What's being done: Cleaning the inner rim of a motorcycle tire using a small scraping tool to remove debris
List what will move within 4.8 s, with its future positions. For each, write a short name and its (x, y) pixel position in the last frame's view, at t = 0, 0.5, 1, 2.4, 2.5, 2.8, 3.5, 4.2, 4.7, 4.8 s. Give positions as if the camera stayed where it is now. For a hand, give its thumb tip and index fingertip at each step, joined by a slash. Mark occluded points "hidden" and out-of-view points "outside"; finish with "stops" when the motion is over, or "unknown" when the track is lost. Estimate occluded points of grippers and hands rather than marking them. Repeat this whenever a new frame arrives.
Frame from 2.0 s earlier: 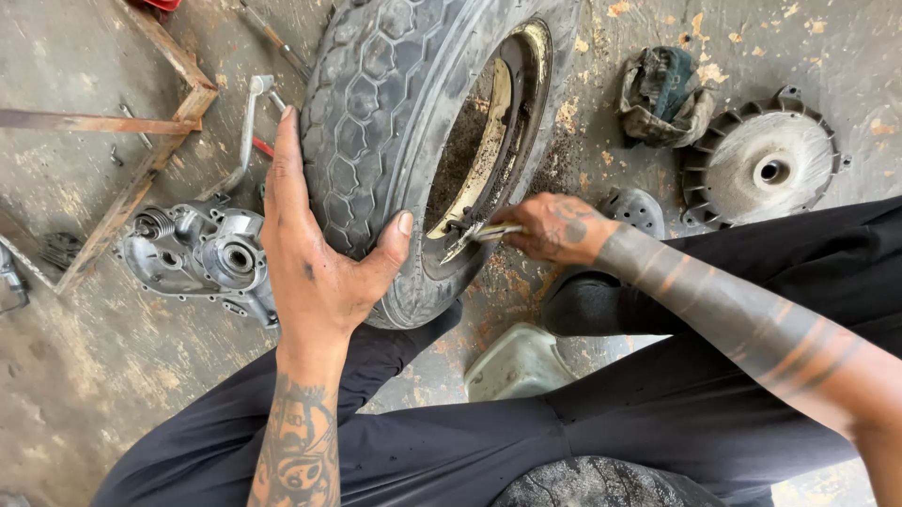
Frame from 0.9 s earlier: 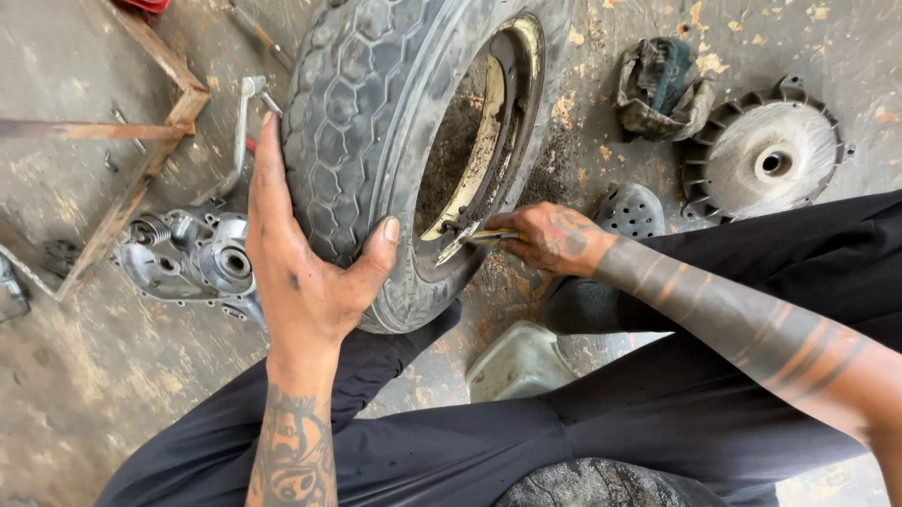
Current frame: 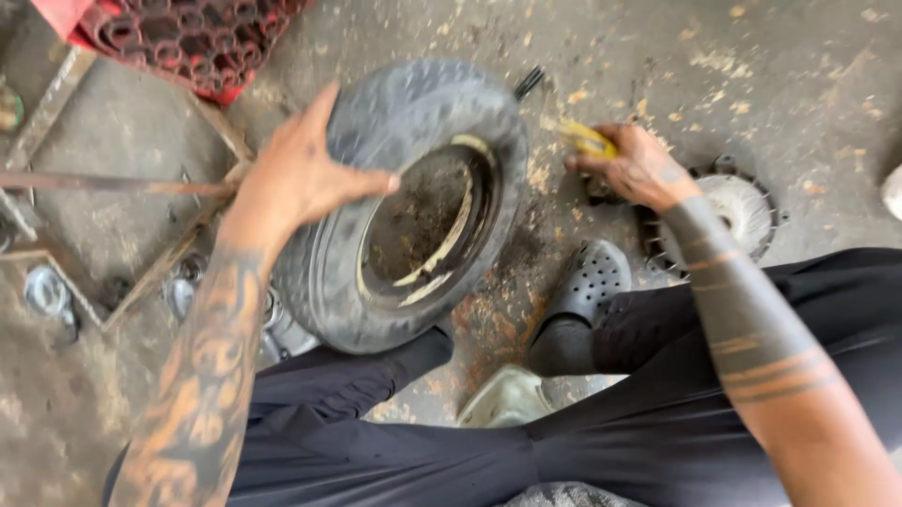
scooter tire with rim: (404, 204) (425, 236) (413, 159) (382, 148) (380, 144) (373, 141) (372, 122) (383, 135) (391, 141) (388, 140)
yellow utility knife: (585, 137) (525, 107) outside (500, 101) (491, 105) (493, 108) (488, 138) (489, 94) (487, 114) (488, 89)
left hand: (399, 191)/(333, 76) (405, 257)/(343, 162) (362, 293)/(234, 229) (400, 189)/(307, 105) (404, 187)/(313, 106) (403, 187)/(314, 104) (410, 188)/(321, 102) (416, 185)/(328, 100) stops
right hand: (570, 161)/(578, 148) (506, 125)/(497, 128) outside (520, 103)/(509, 88) (515, 103)/(496, 94) (505, 105)/(490, 94) (513, 124)/(491, 118) (517, 101)/(498, 91) (520, 115)/(497, 103) (519, 89)/(502, 80)

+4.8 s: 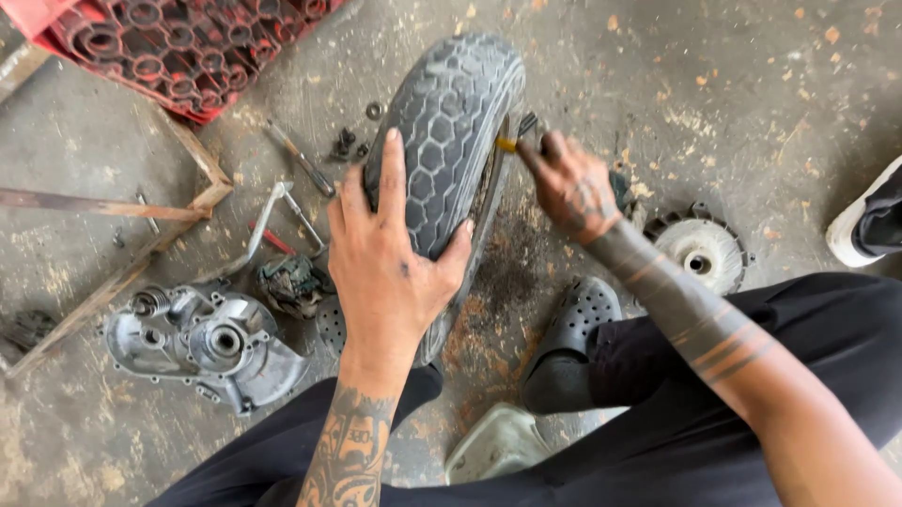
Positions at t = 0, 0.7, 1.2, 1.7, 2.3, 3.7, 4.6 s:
scooter tire with rim: (444, 176) (457, 164) (462, 140) (460, 159) (466, 134) (459, 175) (446, 184)
yellow utility knife: (507, 145) (507, 162) (515, 134) (529, 96) (530, 54) (511, 122) (502, 156)
left hand: (462, 228)/(392, 134) (481, 215)/(411, 121) (490, 131)/(420, 35) (477, 75)/outside (510, 12)/outside (488, 53)/outside (452, 101)/(388, 28)
right hand: (537, 148)/(522, 139) (536, 167)/(519, 153) (540, 129)/(524, 119) (559, 94)/(542, 80) (547, 46)/(528, 43) (529, 109)/(494, 111) (531, 148)/(509, 144)

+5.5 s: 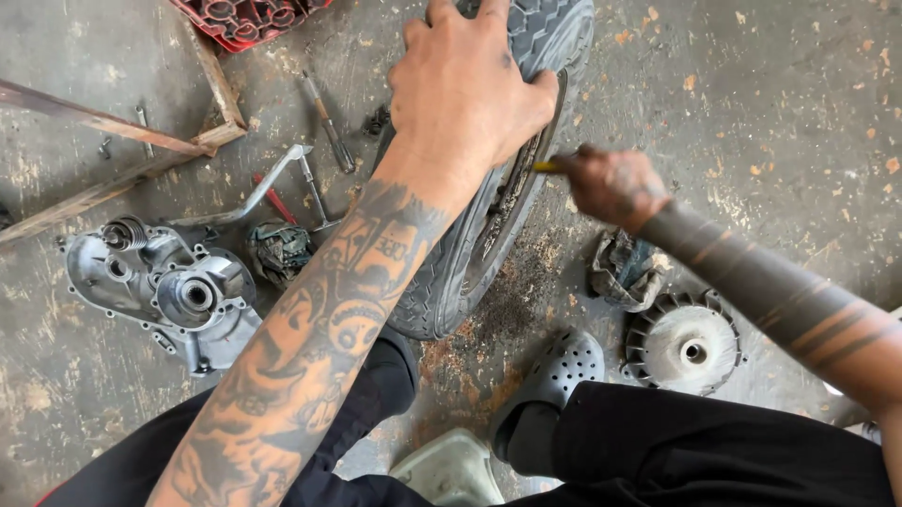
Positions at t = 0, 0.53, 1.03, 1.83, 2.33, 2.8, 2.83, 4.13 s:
scooter tire with rim: (486, 166) (497, 164) (491, 164) (505, 169) (504, 169) hidden hidden (516, 163)
yellow utility knife: (550, 166) (531, 207) (525, 214) (544, 217) (548, 209) (539, 251) (555, 233) (520, 284)
left hand: (537, 74)/(487, 4) (549, 68)/(505, 6) (542, 58)/(508, 39) (555, 35)/(519, 43) (548, 43)/(513, 48) unknown
right hand: (567, 157)/(543, 152) (559, 197)/(534, 192) (547, 188)/(521, 190) (555, 213)/(530, 208) (561, 227)/(546, 211) (550, 256)/(533, 246) (557, 246)/(541, 235) (536, 281)/(517, 277)

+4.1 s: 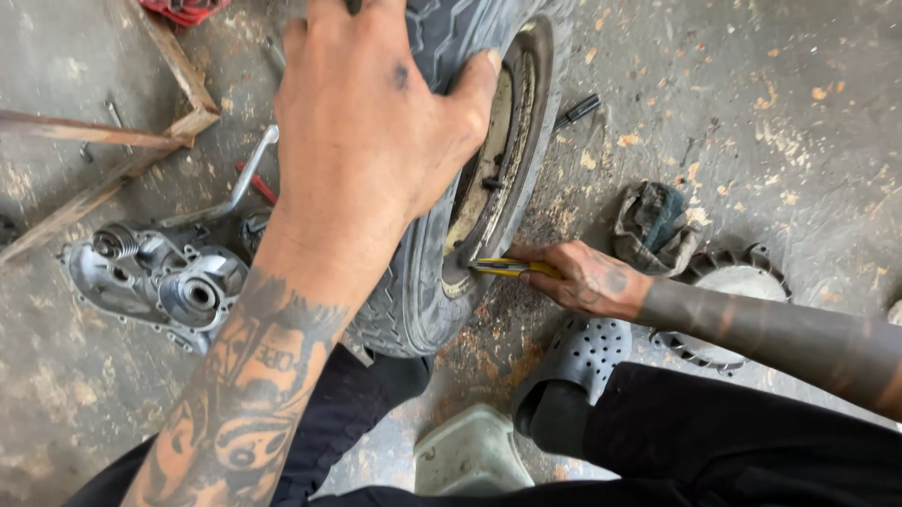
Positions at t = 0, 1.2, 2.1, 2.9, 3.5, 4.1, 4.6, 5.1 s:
scooter tire with rim: (454, 169) (464, 181) (474, 175) (480, 172) (492, 181) (458, 219) (429, 244) (462, 210)
yellow utility knife: (513, 268) (528, 236) (501, 277) (495, 294) (503, 297) (623, 245) (628, 84) (619, 118)
left hand: (471, 60)/outside (487, 52)/(439, 10) (473, 86)/outside (474, 103)/outside (470, 116)/outside (397, 275)/(326, 165) (400, 281)/(308, 158) (423, 347)/(314, 227)
right hand: (529, 265)/(510, 259) (545, 250)/(520, 237) (525, 267)/(504, 266) (521, 299)/(504, 292) (525, 310)/(509, 295) (642, 249)/(637, 255) (598, 97)/(601, 105) (617, 97)/(606, 92)

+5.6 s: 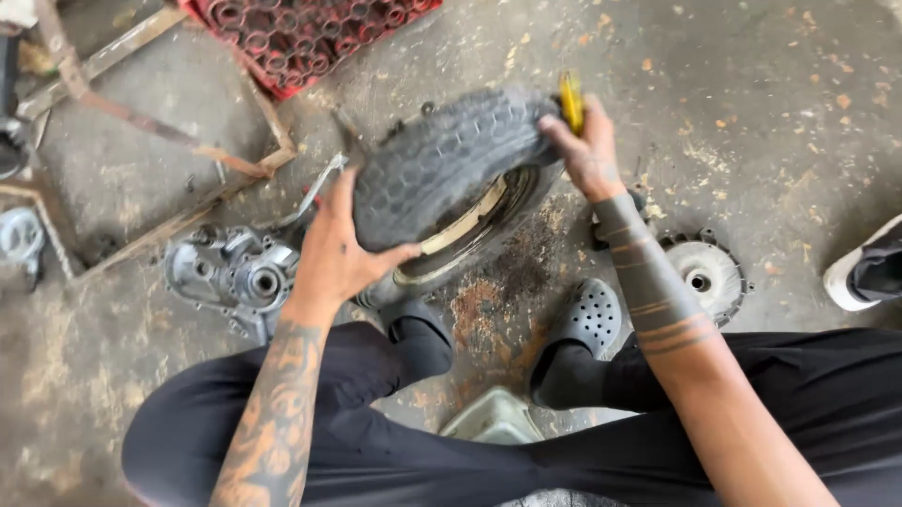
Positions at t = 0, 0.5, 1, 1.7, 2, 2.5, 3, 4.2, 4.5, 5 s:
scooter tire with rim: (454, 186) (481, 208) (456, 199) (475, 194) (481, 161) (464, 178) (471, 200) (478, 186) (481, 177) (484, 169)
yellow utility knife: (571, 103) (599, 109) (559, 91) (637, 98) (686, 38) (635, 54) (623, 83) (567, 196) (564, 193) (547, 218)
left hand: (412, 257)/(351, 173) (431, 273)/(377, 201) (378, 281)/(331, 200) (395, 249)/(335, 186) (363, 281)/(320, 206) (386, 270)/(345, 218) (437, 235)/(381, 158) (484, 208)/(438, 118) (489, 209)/(443, 116) (490, 206)/(445, 111)
right hand: (548, 124)/(557, 106) (584, 113)/(582, 127) (541, 92)/(557, 102) (619, 100)/(617, 118) (632, 54)/(630, 55) (589, 83)/(590, 89) (599, 91)/(621, 116) (577, 205)/(569, 199) (579, 200)/(564, 190) (563, 223)/(557, 209)

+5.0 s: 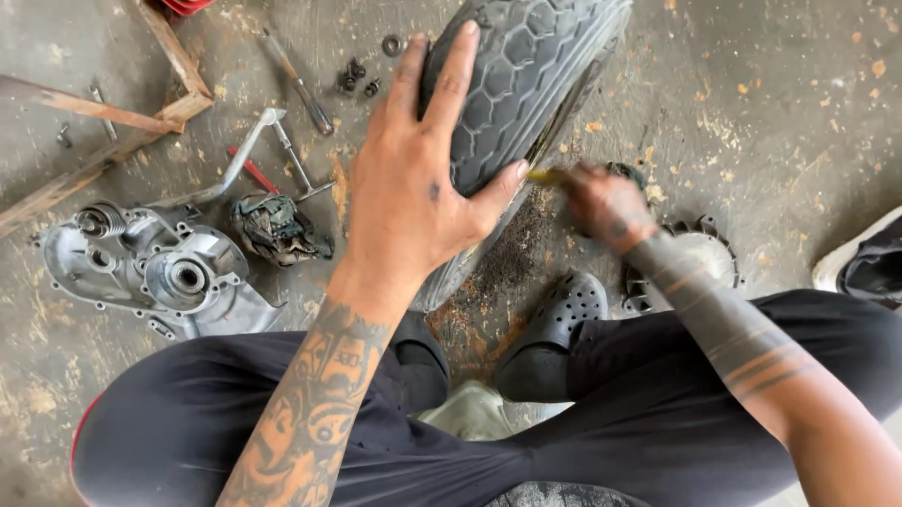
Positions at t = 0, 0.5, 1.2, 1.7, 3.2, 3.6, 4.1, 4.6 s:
scooter tire with rim: (514, 120) (515, 110) (514, 110) (519, 119) (496, 139) (481, 132) (477, 124) (480, 122)
yellow utility knife: (545, 176) (535, 201) (561, 150) (553, 174) (563, 156) (535, 178) (542, 166) (544, 162)
left hand: (513, 168)/(469, 31) (517, 164)/(473, 32) (518, 164)/(478, 36) (518, 164)/(477, 33) (464, 139)/(415, 24) (461, 137)/(412, 30) (476, 143)/(422, 26) (479, 147)/(419, 25)
right hand: (564, 181)/(556, 165) (561, 190)/(543, 179) (571, 171)/(551, 156) (562, 188)/(540, 180) (578, 166)/(554, 153) (558, 162)/(538, 156) (563, 157)/(544, 152) (567, 152)/(557, 145)

